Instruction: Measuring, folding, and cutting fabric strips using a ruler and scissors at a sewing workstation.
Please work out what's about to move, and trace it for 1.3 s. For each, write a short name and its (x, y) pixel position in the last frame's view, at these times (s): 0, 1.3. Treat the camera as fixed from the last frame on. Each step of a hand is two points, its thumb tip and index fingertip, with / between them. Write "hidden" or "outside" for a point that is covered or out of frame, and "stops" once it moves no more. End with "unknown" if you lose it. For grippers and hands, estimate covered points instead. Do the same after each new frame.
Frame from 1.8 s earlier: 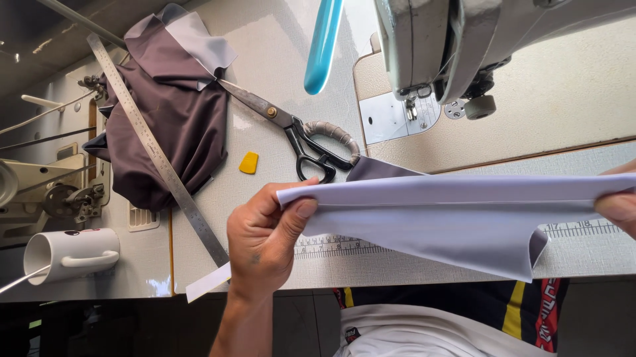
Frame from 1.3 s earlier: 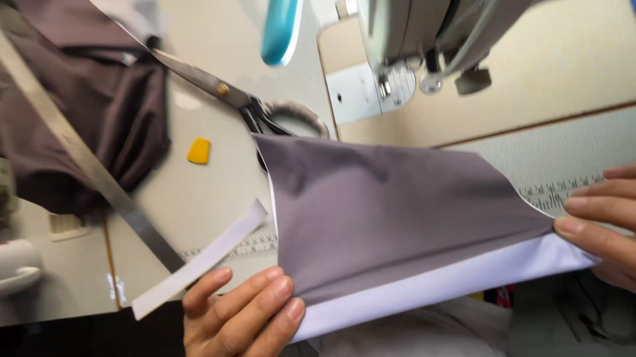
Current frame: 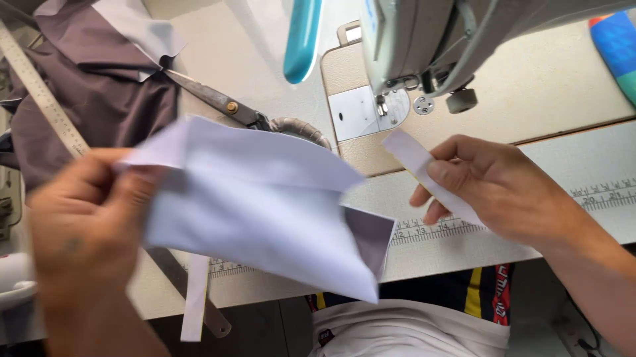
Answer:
lavender and mauve fabric piece: (263, 203) (155, 162)
black-handled tailor's scissors: (246, 115) (214, 135)
white fabric strip: (433, 180) (239, 178)
left hand: (153, 164)/(150, 161) (125, 156)/(141, 174)
right hand: (426, 164)/(420, 184) (286, 173)/(283, 142)

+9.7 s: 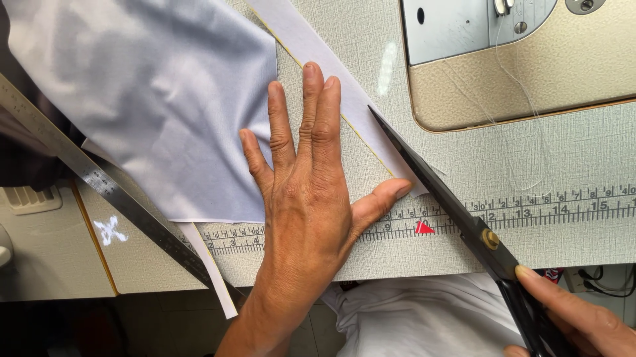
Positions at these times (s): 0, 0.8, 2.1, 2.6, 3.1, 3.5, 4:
black-handled tailor's scissors: (487, 241) (486, 242) (471, 217) (466, 208) (455, 196) (451, 187) (441, 173)
left hand: (412, 184)/(330, 83) (402, 170)/(338, 90) (406, 174)/(342, 91) stops
right hand: outside/(525, 270) (514, 354)/(520, 271) (507, 335)/(508, 250) (509, 327)/(500, 243) (469, 309)/(493, 223) (467, 301)/(487, 212) (458, 285)/(477, 198)

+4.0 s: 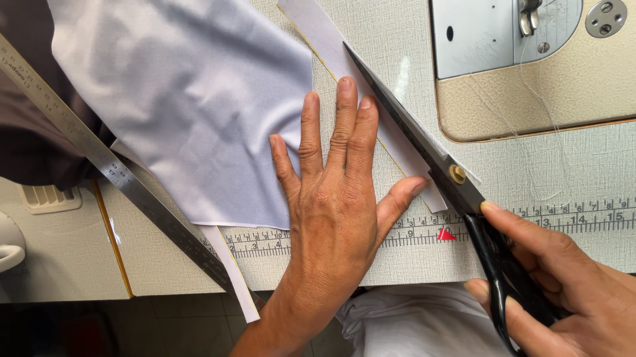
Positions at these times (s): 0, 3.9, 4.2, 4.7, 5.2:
black-handled tailor's scissors: (454, 178) outside stops
white fabric strip: (376, 109) (450, 159) (510, 301) (508, 296) (562, 203)
left hand: (426, 182)/(368, 101) outside (461, 58)/(441, 49) (495, 82)/(472, 77) (606, 233)/(600, 173)

